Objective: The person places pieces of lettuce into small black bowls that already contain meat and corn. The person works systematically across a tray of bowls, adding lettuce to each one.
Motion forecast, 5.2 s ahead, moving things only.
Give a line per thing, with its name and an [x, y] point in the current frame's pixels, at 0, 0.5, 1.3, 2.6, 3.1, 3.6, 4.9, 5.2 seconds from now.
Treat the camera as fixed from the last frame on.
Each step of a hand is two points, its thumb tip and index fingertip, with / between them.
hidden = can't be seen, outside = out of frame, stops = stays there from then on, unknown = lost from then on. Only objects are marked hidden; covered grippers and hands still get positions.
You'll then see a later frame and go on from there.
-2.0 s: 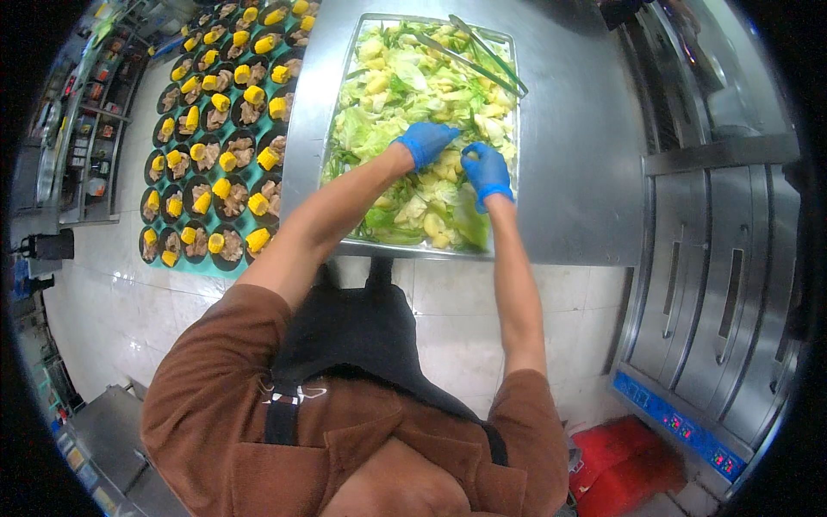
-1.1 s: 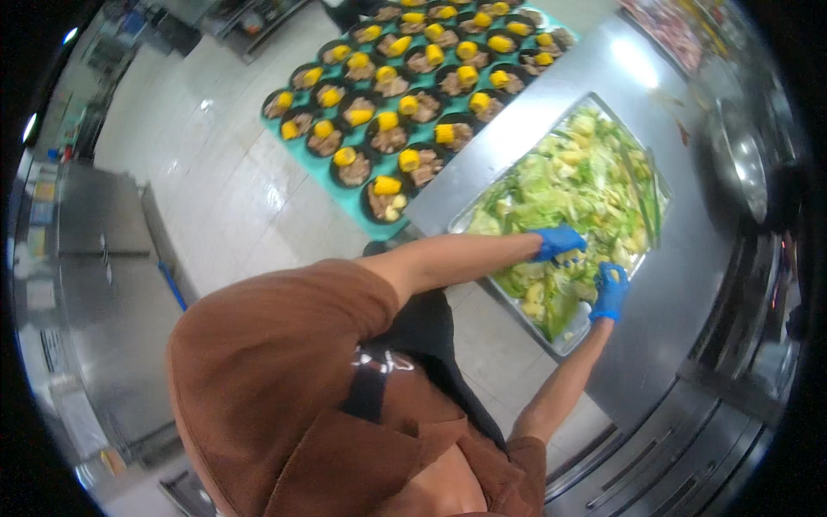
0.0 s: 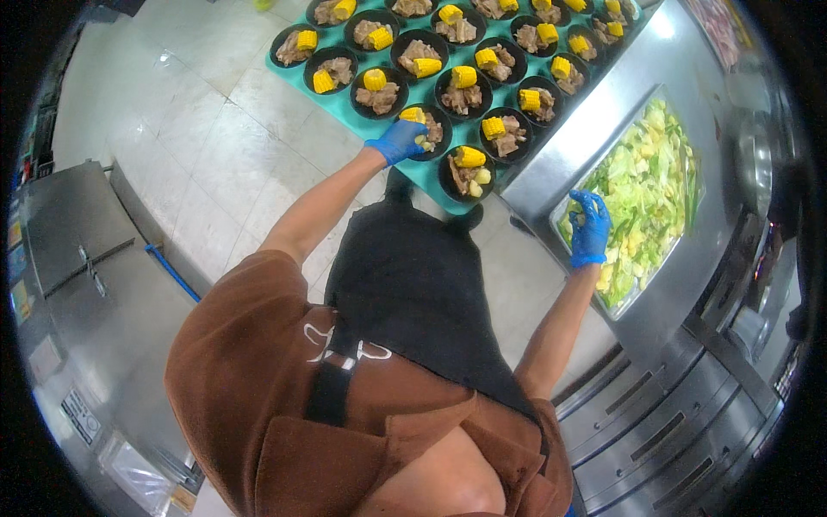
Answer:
handful of pale potato chunks: [579, 217] [571, 205] [566, 175] [406, 81] [403, 82] [404, 83] [403, 91] [405, 93]
left hand: [424, 148]/[426, 135] [407, 140]/[412, 135] [365, 112]/[366, 95] [366, 100]/[364, 92] [356, 99]/[352, 90] [357, 103]/[353, 94] [358, 111]/[356, 103] [359, 114]/[356, 108]
right hand: [582, 196]/[582, 195] [577, 181]/[575, 179] [570, 165]/[567, 154] [401, 86]/[410, 77] [405, 84]/[408, 78] [406, 85]/[409, 77] [411, 88]/[416, 88] [413, 101]/[415, 93]

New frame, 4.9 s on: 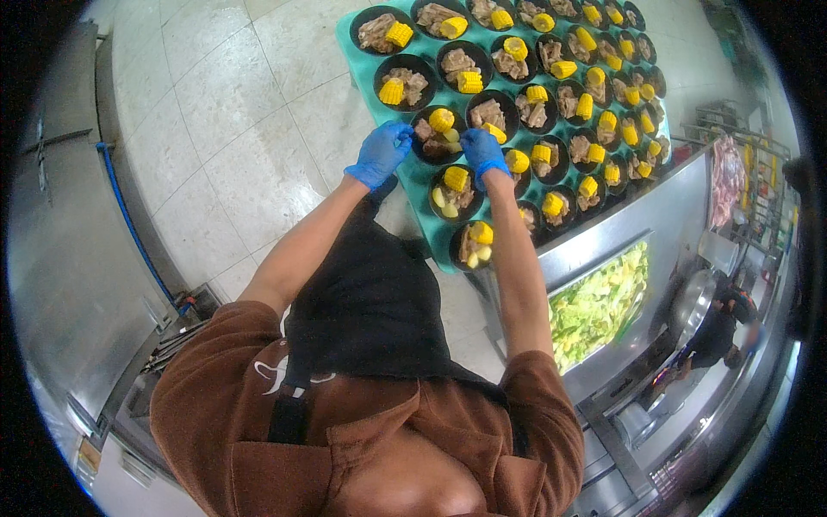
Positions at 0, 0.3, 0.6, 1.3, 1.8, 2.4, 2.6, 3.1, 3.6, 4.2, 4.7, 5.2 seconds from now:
left hand: [408, 140]/[409, 129] [406, 142]/[405, 132] [405, 146]/[404, 138] [407, 146]/[406, 139] [406, 145]/[406, 138] [440, 145]/[439, 138] [437, 142]/[434, 134] [418, 138]/[412, 128] [417, 139]/[413, 132] [499, 156]/[505, 151] [556, 303]/[560, 295] [545, 309]/[551, 305]
right hand: [462, 140]/[465, 140] [458, 153]/[461, 144] [459, 148]/[464, 137] [456, 149]/[470, 143] [451, 156]/[467, 153] [453, 149]/[462, 152] [453, 146]/[461, 149] [451, 142]/[457, 132] [461, 141]/[469, 133] [533, 192]/[538, 181] [561, 333]/[567, 335] [558, 328]/[567, 321]

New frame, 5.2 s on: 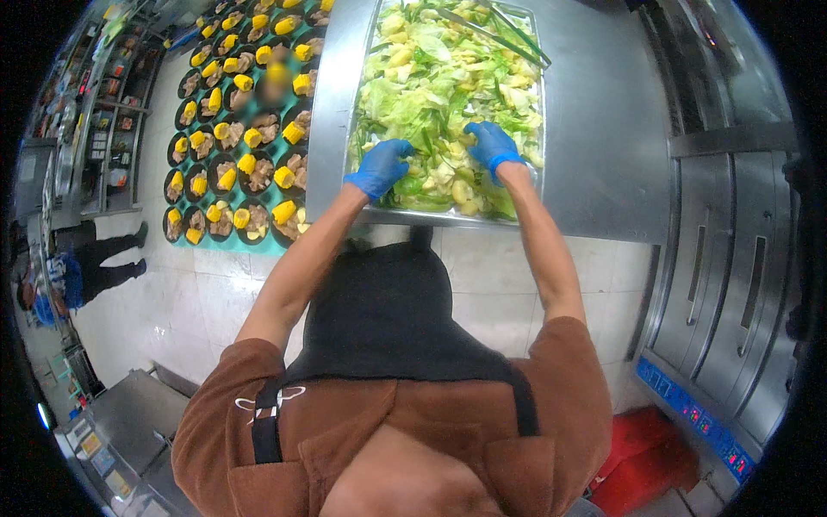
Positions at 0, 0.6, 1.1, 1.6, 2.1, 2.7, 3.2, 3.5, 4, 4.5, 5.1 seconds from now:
handful of pale potato chunks: [469, 138] [465, 135] [462, 139] [481, 134] [516, 150] [493, 142] [479, 135] [481, 137] [513, 122] [251, 156] [210, 221]
handful of pale potato chunks: hidden hidden hidden [462, 191] [463, 193] [469, 198] [440, 170] [438, 169] [415, 164] [233, 209] [185, 283]
left hand: [406, 163]/[409, 152] [411, 165]/[402, 155] [455, 196]/[461, 182] [457, 199]/[458, 184] [471, 195]/[463, 190] [466, 208]/[460, 200] [446, 147]/[454, 154] [440, 144]/[450, 149] [414, 137]/[425, 145] [220, 198]/[231, 190] [177, 280]/[183, 273]
right hand: [471, 147]/[468, 130] [467, 143]/[465, 126] [464, 147]/[461, 131] [481, 143]/[473, 128] [528, 143]/[515, 134] [499, 139]/[495, 129] [481, 131]/[477, 122] [482, 142]/[482, 130] [512, 122]/[511, 108] [260, 156]/[258, 142] [217, 220]/[211, 218]

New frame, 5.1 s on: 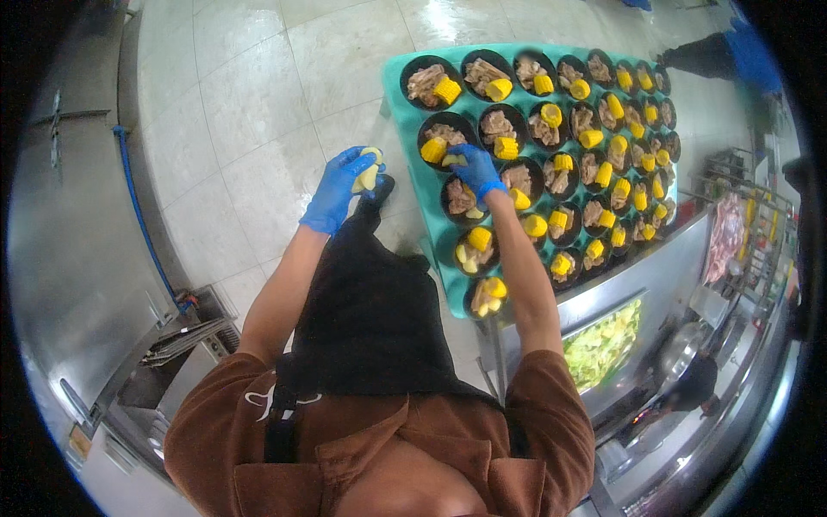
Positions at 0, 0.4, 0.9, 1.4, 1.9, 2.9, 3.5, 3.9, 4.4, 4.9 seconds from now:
handful of pale potato chunks: [368, 171] [380, 160] [377, 151] [393, 120] [431, 69] [409, 68] stops
left hand: [369, 154]/[378, 153] [385, 146]/[393, 149] [382, 139]/[390, 141] [399, 114]/[404, 114] [433, 71]/[428, 65] [412, 62]/[413, 61] [416, 64]/[421, 64] [421, 66]/[424, 68] [412, 69]/[417, 63] [408, 69]/[409, 63]
right hand: [454, 166]/[451, 151] [464, 160]/[457, 145] [468, 158]/[468, 136] [466, 156]/[471, 141] [479, 186]/[486, 176] [481, 187]/[485, 177] [481, 181]/[482, 172] [474, 151]/[478, 140] [451, 109]/[454, 100] [451, 103]/[454, 92]

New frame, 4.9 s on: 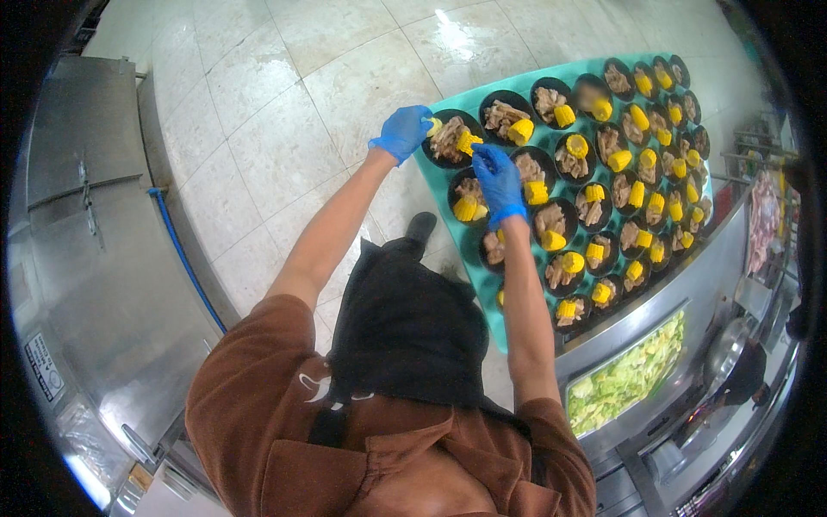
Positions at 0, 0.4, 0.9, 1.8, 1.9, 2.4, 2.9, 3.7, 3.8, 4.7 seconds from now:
handful of pale potato chunks: hidden hidden hidden hidden hidden hidden [507, 160] [591, 282] [591, 313] [653, 319]
left hand: [427, 124]/[428, 116] [430, 138]/[432, 119] [429, 142]/[430, 122] [427, 136]/[428, 126] [420, 125]/[418, 119] [445, 116]/[450, 116] [511, 179]/[517, 164] [588, 289]/[600, 278] [587, 319]/[598, 313] [642, 335]/[647, 324]
right hand: [475, 159]/[476, 146] [452, 128]/[457, 122] [443, 122]/[455, 119] [456, 107]/[464, 106] [470, 101]/[477, 103] [577, 204]/[576, 199] [576, 328]/[578, 321] [599, 370]/[602, 365] [603, 385]/[608, 382] [609, 391]/[615, 384]

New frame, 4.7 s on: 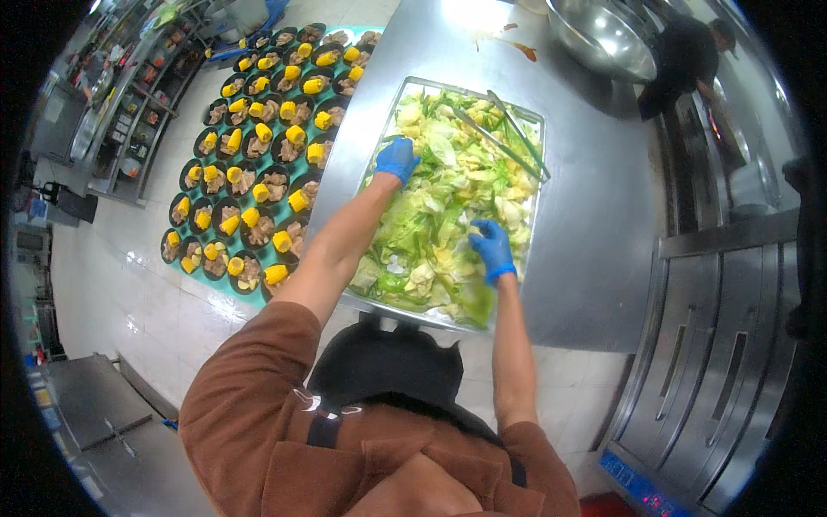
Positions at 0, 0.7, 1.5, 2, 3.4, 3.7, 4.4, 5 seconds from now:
handful of pale potato chunks: [398, 140] [375, 196] [283, 248] [301, 251] [317, 244] [316, 241] [324, 239] [314, 237]
pale potato pieces: hidden hidden [427, 128] [330, 188] [321, 224] [330, 216] [328, 177] [435, 196]
left hand: [419, 159]/[408, 149] [381, 181]/[382, 179] [286, 246]/[288, 249] [301, 250]/[298, 249] [305, 250]/[305, 248] [305, 251]/[304, 251] [321, 234]/[318, 229] [309, 244]/[310, 233]
right hand: [471, 235]/[472, 222] [413, 137]/[421, 131] [421, 130]/[430, 127] [325, 197]/[337, 186] [317, 226]/[322, 222] [321, 219]/[324, 211] [310, 170]/[316, 169] [429, 181]/[427, 172]

